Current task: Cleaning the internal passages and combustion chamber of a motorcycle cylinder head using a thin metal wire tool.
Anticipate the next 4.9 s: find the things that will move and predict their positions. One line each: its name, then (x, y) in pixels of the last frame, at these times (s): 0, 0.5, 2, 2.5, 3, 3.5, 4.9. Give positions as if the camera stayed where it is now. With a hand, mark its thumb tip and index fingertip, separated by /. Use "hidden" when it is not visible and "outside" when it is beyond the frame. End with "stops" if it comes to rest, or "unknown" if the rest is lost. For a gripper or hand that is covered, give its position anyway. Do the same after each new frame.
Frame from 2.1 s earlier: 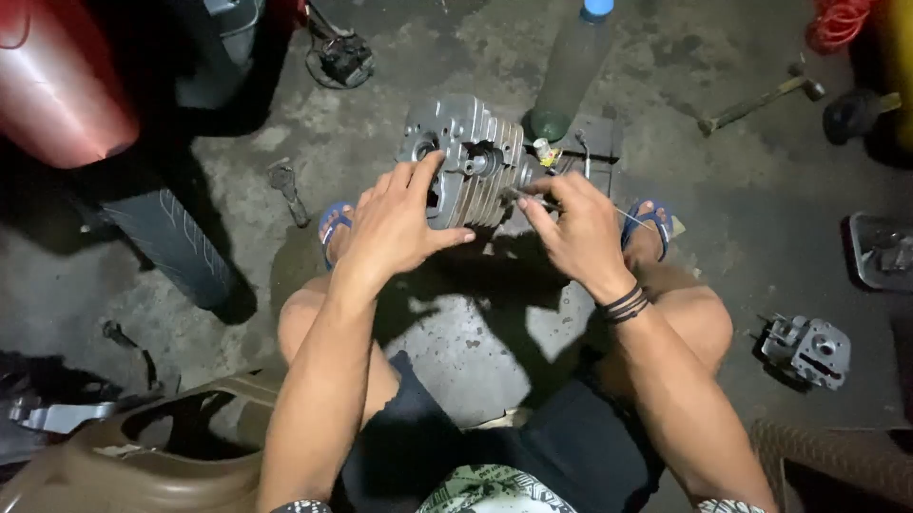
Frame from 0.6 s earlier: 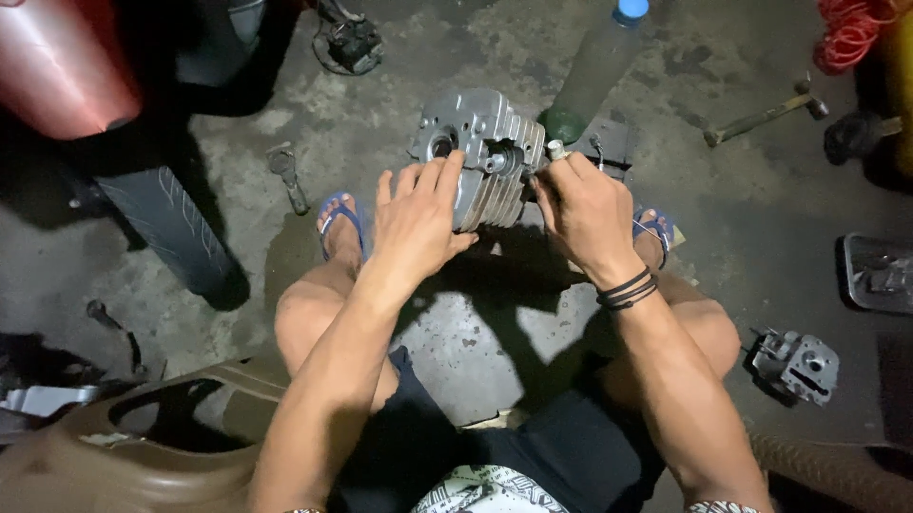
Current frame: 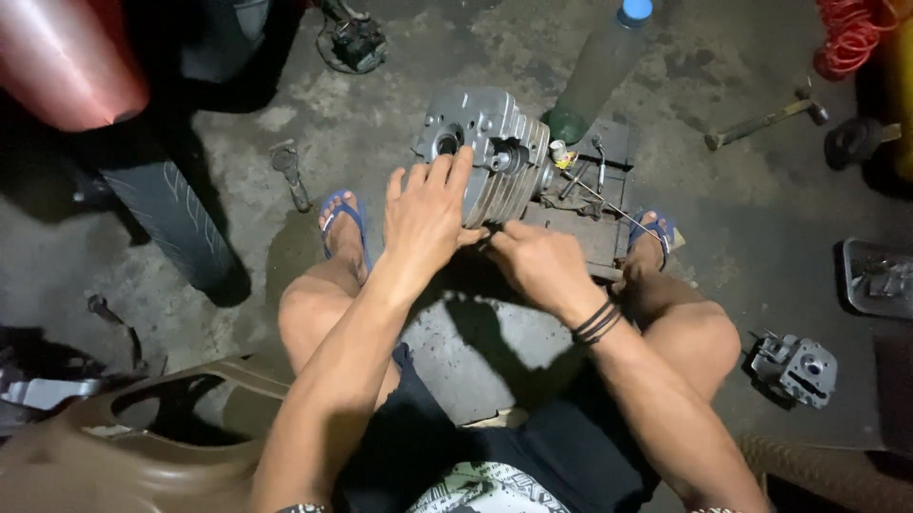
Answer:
thin metal wire tool: (486, 242) (568, 207) (535, 188) (536, 184) (523, 201) hidden (528, 197)
left hand: (486, 233)/(465, 151) (476, 241)/(465, 152) (468, 238)/(454, 151) (465, 237)/(453, 152) (462, 237)/(453, 151) stops
right hand: (497, 252)/(504, 255) (560, 210)/(572, 203) (535, 198)/(539, 203) (542, 198)/(550, 200) (532, 209)/(546, 214) (544, 179)/(561, 176) (540, 202)/(552, 206)

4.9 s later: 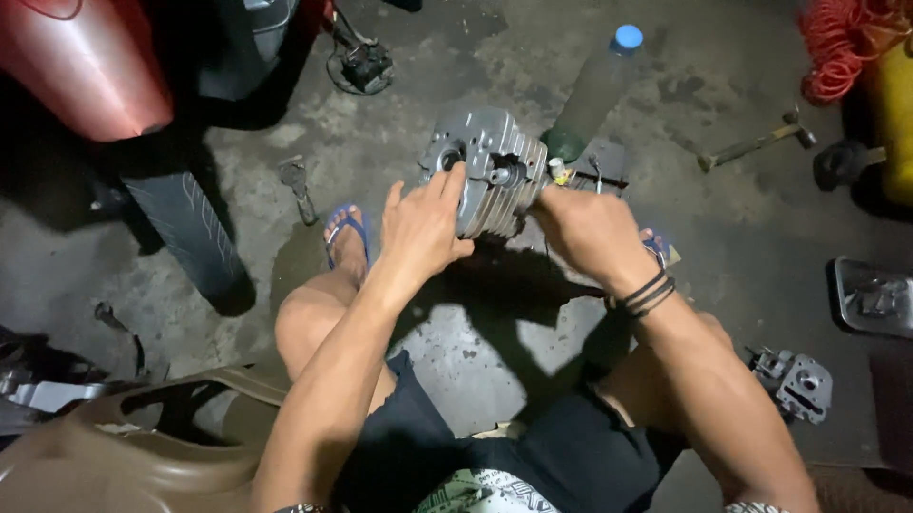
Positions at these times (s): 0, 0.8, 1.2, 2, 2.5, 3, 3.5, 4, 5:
thin metal wire tool: (531, 208) (527, 213) (508, 231) (511, 227) (513, 225) hidden hidden hidden hidden
right hand: (542, 214)/(553, 217) (533, 230)/(541, 232) (523, 242)/(530, 246) (532, 236)/(540, 243) (524, 237)/(535, 245) (535, 199)/(550, 199) (534, 231)/(540, 237) (545, 183)/(558, 191) (546, 197)/(557, 201)

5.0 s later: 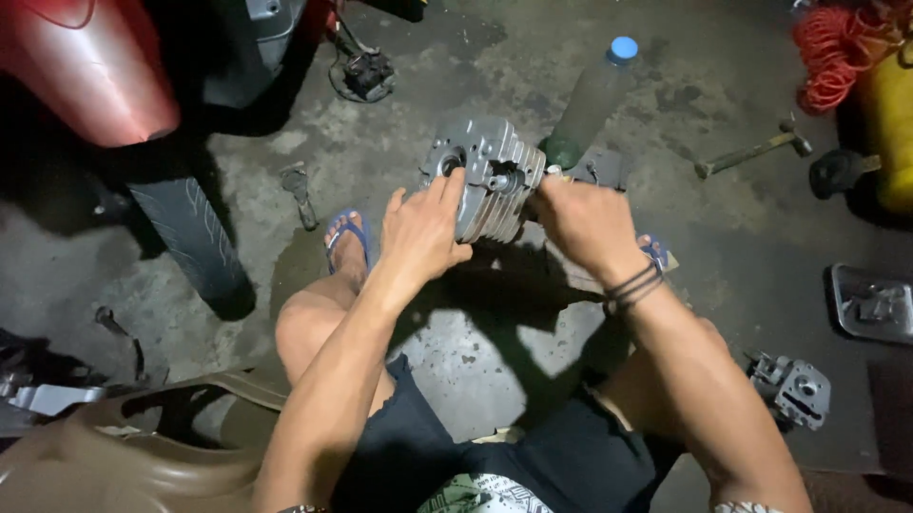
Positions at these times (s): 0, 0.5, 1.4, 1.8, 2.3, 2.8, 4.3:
thin metal wire tool: hidden hidden (526, 236) (530, 214) (552, 200) (518, 233) (500, 253)
right hand: (544, 203)/(555, 207) (557, 189)/(566, 194) (537, 245)/(547, 244) (532, 227)/(545, 225) (549, 204)/(554, 192) (526, 245)/(531, 250) (509, 270)/(515, 273)

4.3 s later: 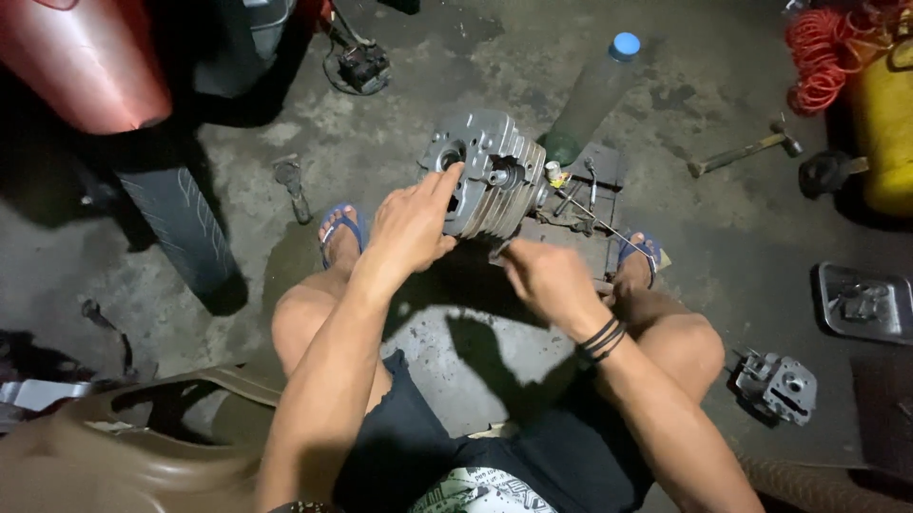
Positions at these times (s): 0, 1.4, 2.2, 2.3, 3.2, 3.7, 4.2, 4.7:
thin metal wire tool: (499, 249) (497, 232) (506, 221) (503, 227) (543, 194) (509, 205) (511, 200) (503, 216)
right hand: (508, 266)/(513, 269) (508, 237)/(515, 237) (512, 237)/(522, 236) (509, 244)/(517, 243) (542, 207)/(550, 207) (512, 219)/(519, 225) (513, 216)/(523, 220) (510, 229)/(519, 237)

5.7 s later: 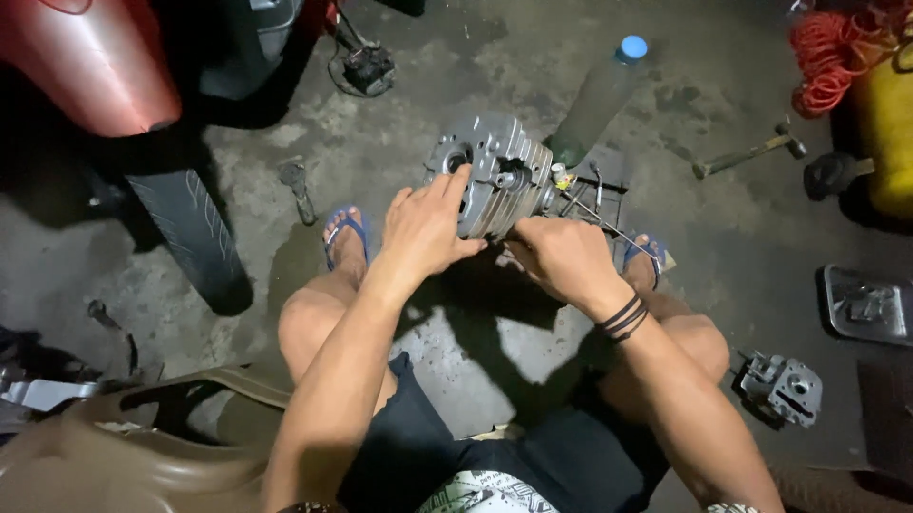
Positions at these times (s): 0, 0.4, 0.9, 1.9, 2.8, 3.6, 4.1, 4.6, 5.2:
thin metal wire tool: (505, 239) (512, 238) (543, 190) (500, 238) (531, 188) (586, 161) (553, 199) (547, 197) (520, 215)
right hand: (517, 249)/(533, 246) (520, 243)/(522, 236) (547, 210)/(556, 211) (511, 246)/(524, 255) (531, 197)/(534, 191) (595, 156)/(602, 150) (555, 205)/(555, 197) (546, 206)/(551, 203) (527, 224)/(535, 233)

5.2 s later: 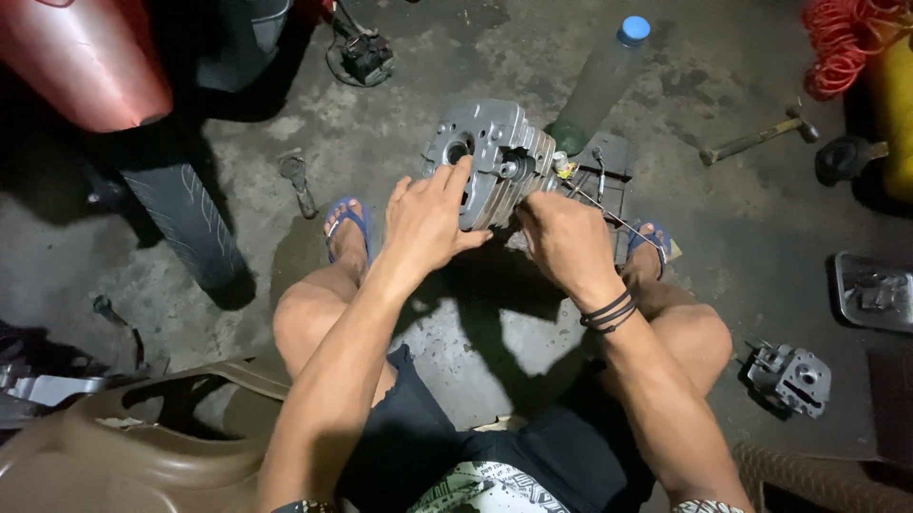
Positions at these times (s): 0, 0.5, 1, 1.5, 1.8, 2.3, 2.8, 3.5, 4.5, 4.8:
thin metal wire tool: (519, 205) (553, 190) (516, 211) (526, 183) (507, 212) (546, 194) (522, 197) (545, 186) (501, 221) (522, 185)
right hand: (526, 214)/(534, 223) (556, 199)/(564, 202) (518, 222)/(531, 232) (527, 191)/(534, 199) (509, 221)/(520, 231) (549, 203)/(556, 212) (528, 205)/(538, 218) (550, 197)/(561, 206) (509, 236)/(519, 241) (528, 195)/(536, 209)

